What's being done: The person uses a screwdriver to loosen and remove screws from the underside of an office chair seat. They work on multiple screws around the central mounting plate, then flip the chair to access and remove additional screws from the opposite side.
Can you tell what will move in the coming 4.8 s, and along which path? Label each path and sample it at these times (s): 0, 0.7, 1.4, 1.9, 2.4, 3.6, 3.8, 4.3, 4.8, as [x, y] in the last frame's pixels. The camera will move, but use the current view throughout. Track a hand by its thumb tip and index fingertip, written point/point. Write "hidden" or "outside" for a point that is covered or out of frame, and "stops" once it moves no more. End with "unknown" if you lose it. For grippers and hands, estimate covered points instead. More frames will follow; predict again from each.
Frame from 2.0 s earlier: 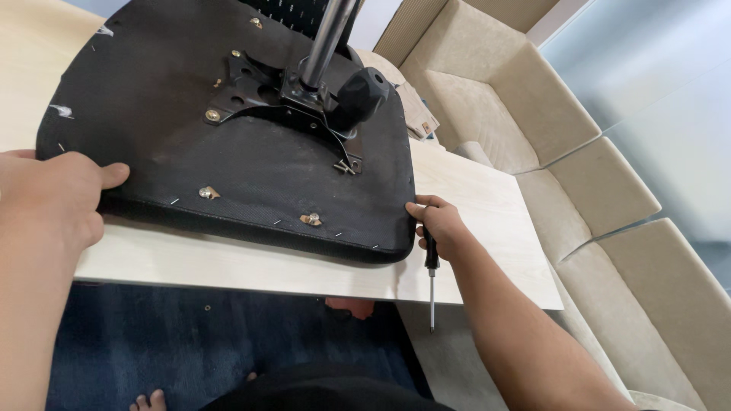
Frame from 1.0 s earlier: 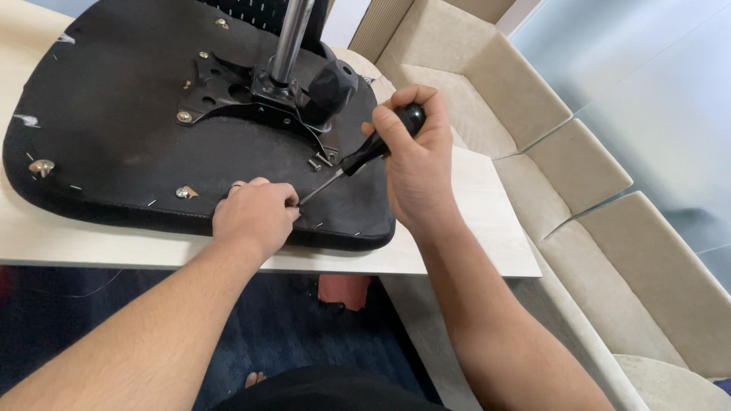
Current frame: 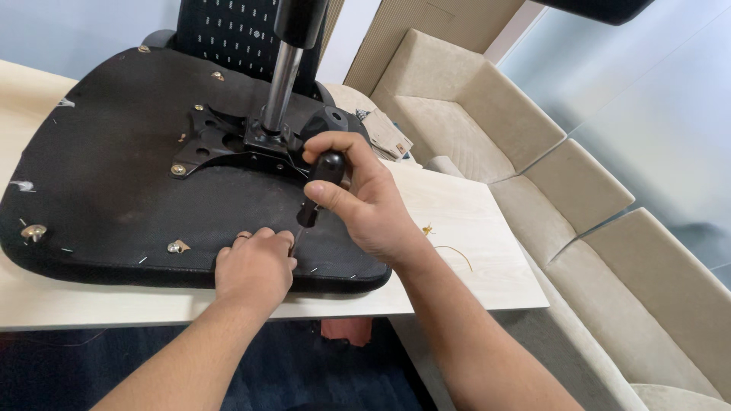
black-handled screwdriver: [316, 196] [330, 195] [329, 192] [331, 181] [336, 186] [331, 184] stops
left hand: [293, 261]/[286, 253] [333, 235]/[319, 198] [335, 213]/[326, 189] [340, 202]/[327, 177] [347, 203]/[333, 182] [332, 215]/[326, 188] [330, 215]/[321, 194] [320, 215]/[315, 196] [326, 213]/[319, 187]
right hand: [310, 191]/[312, 153] [346, 170]/[342, 146] [358, 174]/[348, 148] [351, 162]/[343, 141] [357, 166]/[353, 141] [362, 161]/[351, 135] [354, 166]/[345, 135] [354, 167]/[342, 141] [347, 173]/[341, 143]

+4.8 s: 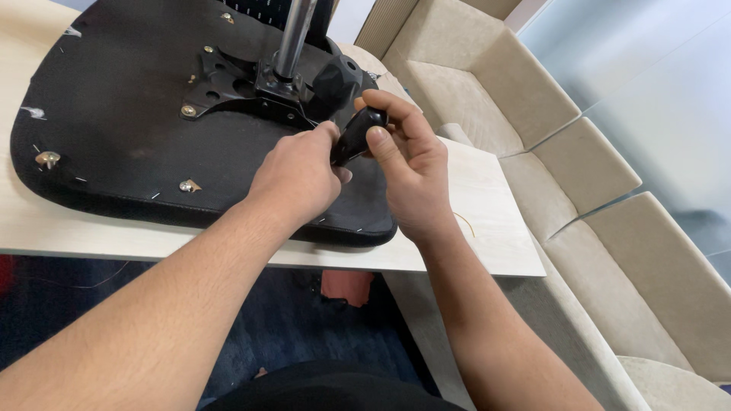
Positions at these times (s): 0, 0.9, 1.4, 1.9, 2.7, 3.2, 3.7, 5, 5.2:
left hand: [344, 175]/[338, 147] [354, 181]/[351, 156] [351, 181]/[342, 155] [339, 187]/[332, 155] [346, 184]/[341, 156] stops
right hand: [374, 132]/[370, 100] [380, 130]/[384, 106] [374, 129]/[375, 98] [367, 132]/[360, 103] [365, 136]/[364, 110] [367, 137]/[367, 105] [376, 132]/[374, 106] stops

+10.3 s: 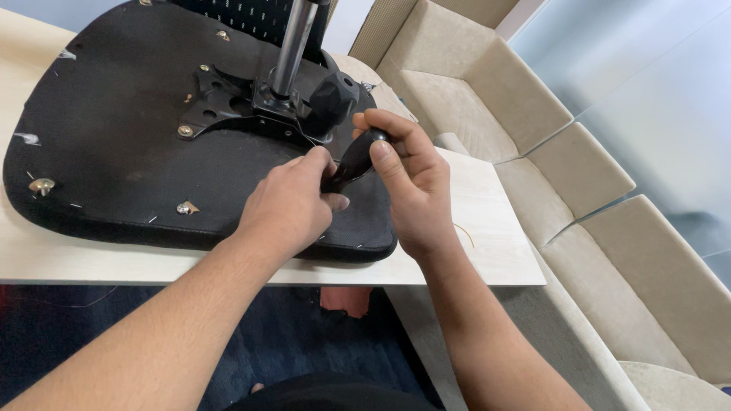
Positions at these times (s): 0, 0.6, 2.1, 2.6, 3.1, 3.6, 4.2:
left hand: [343, 203]/[330, 178] [349, 204]/[329, 175] [350, 209]/[327, 175] [343, 205]/[332, 176] [351, 198]/[338, 181] [350, 202]/[344, 181] [347, 206]/[348, 180]
right hand: [377, 146]/[368, 120] [373, 149]/[368, 114] [367, 154]/[369, 123] [382, 150]/[379, 118] [380, 152]/[385, 121] [375, 157]/[377, 134] [371, 160]/[370, 133]

